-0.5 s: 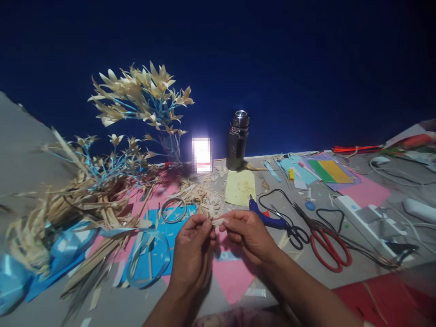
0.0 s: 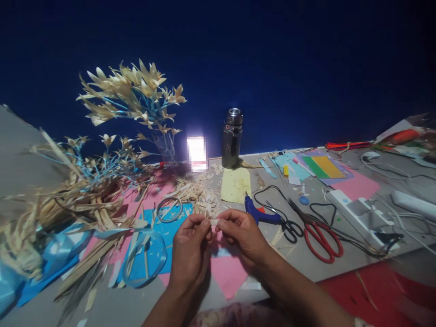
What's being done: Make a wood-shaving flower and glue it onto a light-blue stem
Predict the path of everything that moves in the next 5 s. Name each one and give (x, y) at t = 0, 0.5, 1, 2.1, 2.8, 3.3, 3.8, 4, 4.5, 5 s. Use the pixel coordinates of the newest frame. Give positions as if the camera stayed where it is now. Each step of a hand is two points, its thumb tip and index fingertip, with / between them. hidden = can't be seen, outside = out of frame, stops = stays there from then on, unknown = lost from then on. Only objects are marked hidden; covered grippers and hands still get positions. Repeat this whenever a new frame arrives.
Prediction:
small wood-shaving flower: (209, 222) (216, 217) (219, 220) (220, 217) (210, 196) (220, 190) (222, 190) (226, 193) (224, 193) (223, 192)
left hand: (212, 219)/(203, 220) (222, 220)/(214, 219) (218, 220)/(212, 220) (220, 216)/(215, 222) (214, 196)/(205, 199) (224, 191)/(215, 193) (225, 192)/(218, 195) stops
right hand: (217, 224)/(218, 224) (222, 218)/(220, 219) (222, 223)/(222, 229) (221, 215)/(225, 221) (264, 217)/(254, 206) (268, 217)/(258, 207) (259, 214)/(254, 215) (257, 215)/(252, 219) (259, 214)/(257, 219) (257, 217)/(256, 216)

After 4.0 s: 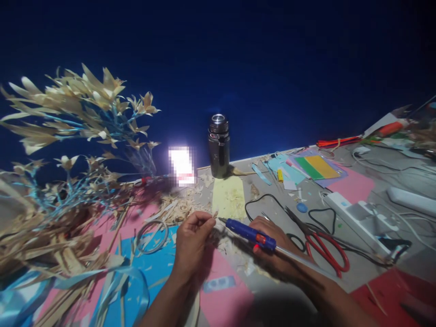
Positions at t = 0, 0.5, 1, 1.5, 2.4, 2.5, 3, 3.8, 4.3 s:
blue hot glue gun: (249, 234) (250, 232) (251, 232) (246, 233) (237, 232) stops
small wood-shaving flower: (215, 216) (212, 216) (211, 216) (216, 222) (226, 229) (229, 229) (233, 232) (230, 234) (231, 239)
left hand: (217, 218)/(211, 220) (215, 219)/(209, 220) (215, 219)/(207, 221) (220, 227)/(212, 225) (231, 235)/(226, 233) (234, 235)/(229, 234) (240, 240)/(234, 235) (235, 241)/(226, 238) (234, 246)/(230, 247)
right hand: (252, 245)/(247, 245) (254, 243)/(253, 244) (253, 244)/(252, 239) (257, 236)/(246, 226) (243, 223)/(240, 228) (242, 219)/(243, 221) (235, 223)/(236, 224) (232, 229)/(234, 226) (237, 241)/(241, 238)

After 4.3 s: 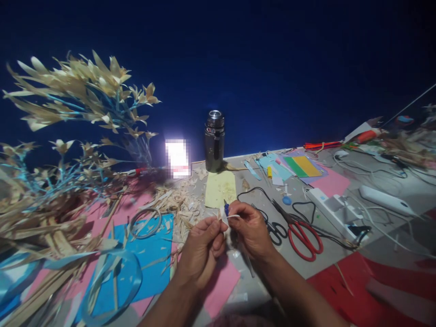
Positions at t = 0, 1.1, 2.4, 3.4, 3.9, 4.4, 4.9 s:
small wood-shaving flower: (221, 218) (225, 225) (226, 228) (221, 228) (217, 225) (215, 224) (213, 227)
left hand: (224, 222)/(221, 226) (221, 222)/(223, 228) (221, 222)/(221, 231) (218, 233)/(212, 234) (217, 226)/(210, 230) (215, 227)/(210, 232) (218, 231)/(212, 237)
right hand: (227, 219)/(230, 218) (223, 223)/(228, 222) (225, 223)/(226, 227) (221, 229)/(221, 235) (220, 232)/(214, 234) (218, 224)/(219, 232) (218, 226)/(215, 232)

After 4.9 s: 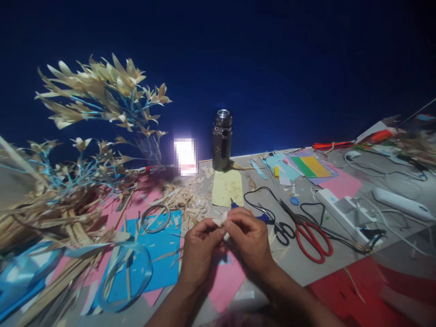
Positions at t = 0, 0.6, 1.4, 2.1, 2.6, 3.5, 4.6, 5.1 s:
small wood-shaving flower: (221, 223) (220, 222) (216, 226) (218, 226) (220, 227) (217, 234) (184, 219) (185, 219)
wood-shaving petal: hidden hidden hidden hidden hidden hidden (211, 172) (211, 183)
left hand: (227, 228)/(220, 233) (226, 224)/(217, 230) (223, 226)/(215, 230) (225, 228)/(217, 229) (227, 233)/(223, 230) (223, 236)/(219, 239) (194, 218)/(191, 223) (193, 218)/(192, 222)
right hand: (226, 222)/(224, 228) (226, 223)/(223, 229) (223, 227)/(220, 231) (225, 224)/(222, 230) (227, 226)/(225, 232) (221, 228)/(222, 233) (212, 176)/(213, 174) (212, 172)/(212, 172)

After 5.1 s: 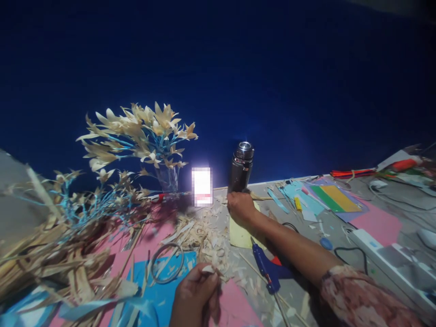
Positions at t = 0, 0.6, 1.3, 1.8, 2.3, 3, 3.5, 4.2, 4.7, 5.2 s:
blue hot glue gun: (267, 267) (267, 267) (267, 267) (267, 267) (267, 267) (267, 267) (267, 267) (278, 270) (274, 293) (282, 293)
small wood-shaving flower: (208, 270) (217, 279) (255, 321) (240, 303) (241, 302) (240, 295) (232, 281) (227, 250) (233, 253) (233, 254)
wood-shaving petal: (234, 219) (247, 269) (270, 307) (261, 297) (255, 313) (251, 292) hidden hidden hidden hidden
left hand: (219, 271)/(215, 274) (231, 279)/(226, 284) (266, 319)/(256, 319) (257, 309)/(242, 299) (260, 309)/(239, 295) (261, 305)/(243, 300) (250, 285)/(231, 278) (241, 251)/(228, 253) (249, 255)/(231, 250) (248, 256)/(229, 251)
right hand: (230, 203)/(230, 201) (255, 268)/(246, 271) (280, 319)/(273, 312) (268, 304)/(268, 304) (262, 324)/outside (257, 305)/(253, 310) (267, 285)/(260, 285) (292, 280)/(276, 260) (292, 307)/(269, 288) (295, 303)/(275, 293)

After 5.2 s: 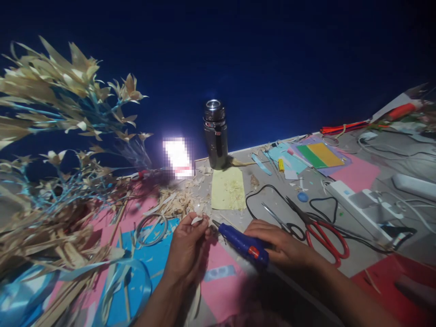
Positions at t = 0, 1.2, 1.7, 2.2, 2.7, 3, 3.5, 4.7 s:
blue hot glue gun: (243, 244) (247, 238) (242, 230) (240, 224) (243, 233) stops
small wood-shaving flower: (200, 219) (198, 221) (199, 220) (208, 225) (216, 236) (217, 236) (234, 241) (222, 244)
left hand: (213, 219)/(199, 216) (212, 222)/(200, 219) (212, 222)/(202, 220) (222, 228)/(212, 227) (231, 238)/(222, 234) (235, 243)/(228, 239) (237, 247)/(233, 248) (224, 247)/(227, 245)
right hand: (255, 250)/(240, 244) (260, 249)/(245, 243) (253, 237)/(244, 227) (244, 228)/(241, 229) (233, 239)/(231, 241) (245, 224)/(244, 228) (233, 230)/(236, 229) (235, 241)/(231, 245)

